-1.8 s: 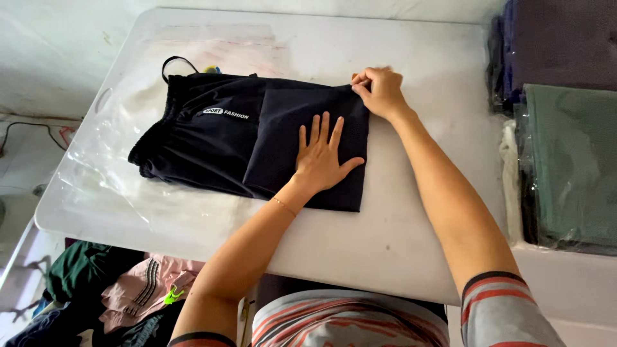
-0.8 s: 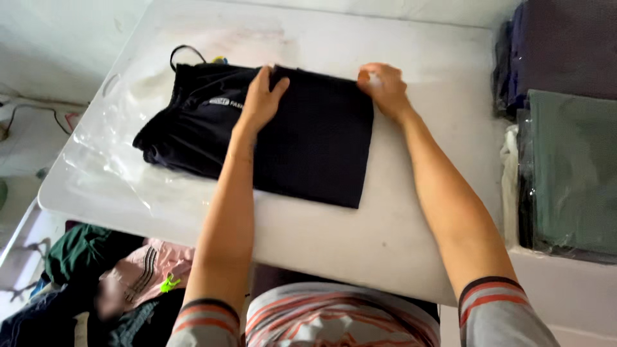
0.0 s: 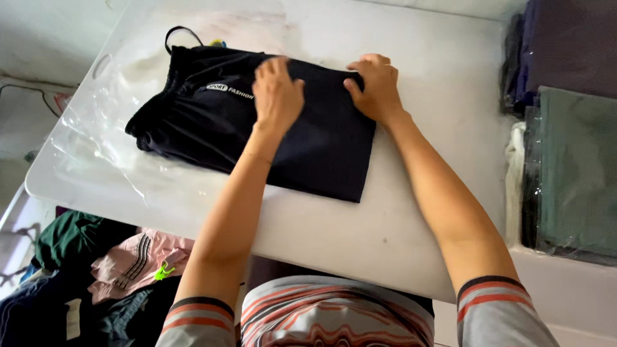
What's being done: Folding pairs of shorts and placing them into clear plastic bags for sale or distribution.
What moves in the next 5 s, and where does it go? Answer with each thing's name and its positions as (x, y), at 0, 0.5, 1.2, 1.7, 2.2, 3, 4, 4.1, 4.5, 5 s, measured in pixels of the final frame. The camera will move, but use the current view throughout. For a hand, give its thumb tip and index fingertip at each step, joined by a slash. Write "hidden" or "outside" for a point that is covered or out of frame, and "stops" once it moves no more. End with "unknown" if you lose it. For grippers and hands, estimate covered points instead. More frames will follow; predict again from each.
dark navy shorts with white logos: (260, 120) (259, 119) (277, 119) (361, 136) (322, 128) (305, 133) stops
left hand: (313, 92)/(299, 74) (371, 167)/(354, 136) (395, 185)/(398, 190) (465, 220)/(481, 215) (237, 159)/(244, 158) (338, 142)/(321, 114) (369, 163)/(349, 119) stops
right hand: (348, 81)/(354, 68) (367, 89)/(379, 87) (390, 82)/(401, 65) (476, 71)/(479, 59) (301, 34)/(309, 36) (382, 65)/(378, 61) (386, 58)/(388, 63) (392, 57)/(389, 61) (373, 109)/(374, 111) (374, 87)/(376, 89)

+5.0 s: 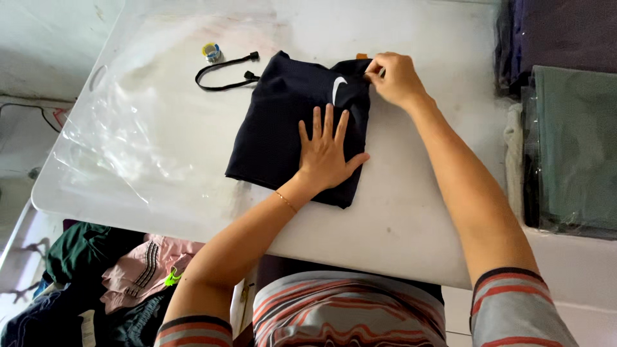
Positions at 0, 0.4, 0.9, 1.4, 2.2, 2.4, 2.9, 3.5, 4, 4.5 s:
left hand: (367, 154)/(344, 112) (367, 155)/(346, 111) (367, 158)/(345, 114) (370, 157)/(347, 112) (369, 156)/(342, 112) (368, 154)/(341, 110) (294, 65)/(289, 64) (266, 46)/(256, 51) (259, 44)/(256, 60) (276, 41)/(261, 36)
right hand: (368, 80)/(370, 83) (371, 105)/(375, 105) (379, 62)/(381, 65) (375, 62)/(375, 65) (368, 46)/(372, 52) (359, 59)/(368, 67) (374, 84)/(370, 82) (358, 42)/(355, 51) (362, 53)/(361, 60) (374, 59)/(371, 55)

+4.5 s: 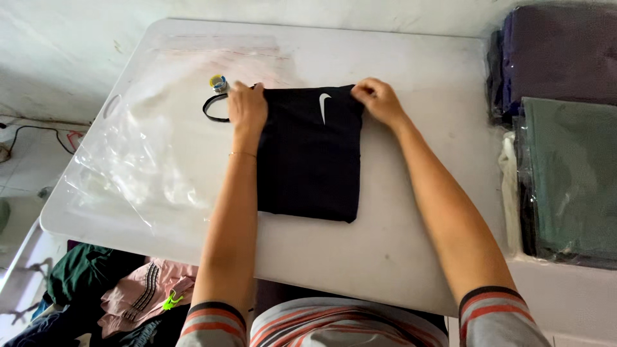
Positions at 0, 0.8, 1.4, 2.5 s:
dark navy shorts with white logos: (308, 152) (301, 150) (310, 147) (330, 158)
left hand: (276, 75)/(263, 70) (364, 162)/(354, 106) (306, 117)/(275, 100) (303, 104)/(279, 90)
right hand: (370, 90)/(367, 87) (370, 90)/(367, 88) (356, 107)/(362, 98) (352, 123)/(356, 94)

